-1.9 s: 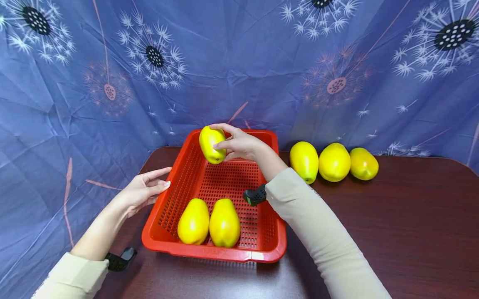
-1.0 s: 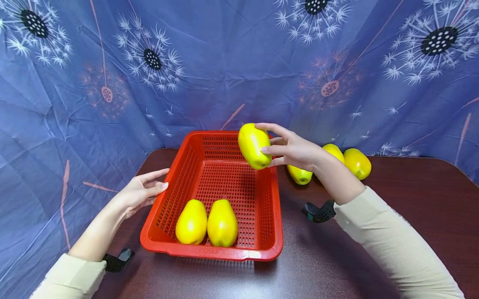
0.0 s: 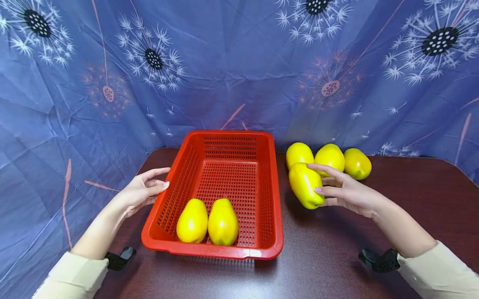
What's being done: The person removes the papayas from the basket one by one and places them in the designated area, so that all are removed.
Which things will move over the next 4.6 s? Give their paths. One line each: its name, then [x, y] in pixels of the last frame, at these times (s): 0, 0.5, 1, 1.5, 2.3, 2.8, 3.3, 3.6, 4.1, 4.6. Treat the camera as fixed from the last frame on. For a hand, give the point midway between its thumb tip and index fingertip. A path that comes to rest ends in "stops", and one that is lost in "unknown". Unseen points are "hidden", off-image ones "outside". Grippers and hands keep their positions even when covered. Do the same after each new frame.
yellow papaya: [306, 185] [311, 204] [309, 204] [308, 204] [302, 202] stops
right hand: [316, 177] [319, 197] [316, 197] [318, 196] [326, 184] [304, 152] [246, 151] [225, 159] [213, 184] [215, 212]

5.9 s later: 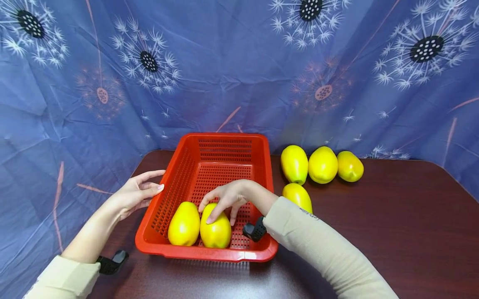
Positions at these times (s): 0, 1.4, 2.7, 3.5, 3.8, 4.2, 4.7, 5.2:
yellow papaya: [216, 226] [221, 195] [321, 180] [340, 206] [337, 212] [334, 210] [333, 208] [330, 206]
right hand: [207, 218] [218, 182] [322, 164] [342, 190] [338, 198] [335, 196] stops

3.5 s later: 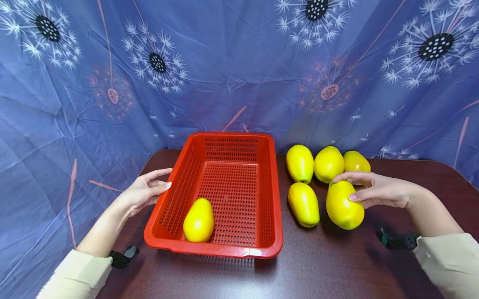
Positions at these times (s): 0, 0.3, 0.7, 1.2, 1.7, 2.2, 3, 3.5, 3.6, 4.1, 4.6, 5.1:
yellow papaya: [345, 205] [342, 211] [339, 209] [338, 207] [336, 205] stops
right hand: [348, 190] [344, 197] [341, 196] [340, 193] [341, 194] [343, 193] [335, 167] [272, 162] [257, 162] [214, 180] [203, 211] [193, 217]

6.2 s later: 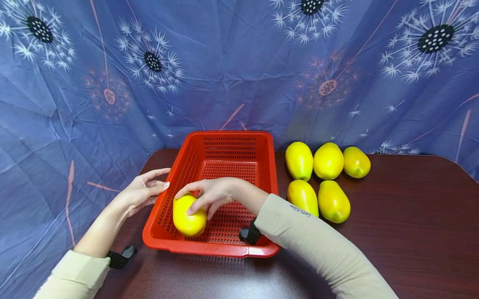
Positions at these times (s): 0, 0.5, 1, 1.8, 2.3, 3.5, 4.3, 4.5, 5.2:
yellow papaya: [189, 215] [189, 208] [192, 195] [223, 167] [250, 161] [325, 165] [359, 178] [365, 181] [371, 197]
right hand: [184, 208] [185, 199] [191, 184] [226, 155] [255, 149] [336, 153] [373, 166] [379, 169] [384, 186]

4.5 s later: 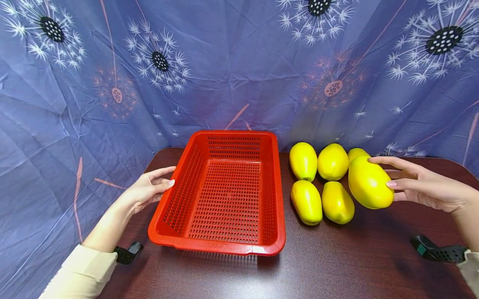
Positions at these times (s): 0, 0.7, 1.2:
yellow papaya: [370, 183] [376, 199] [372, 203]
right hand: [385, 171] [389, 187] [382, 191]

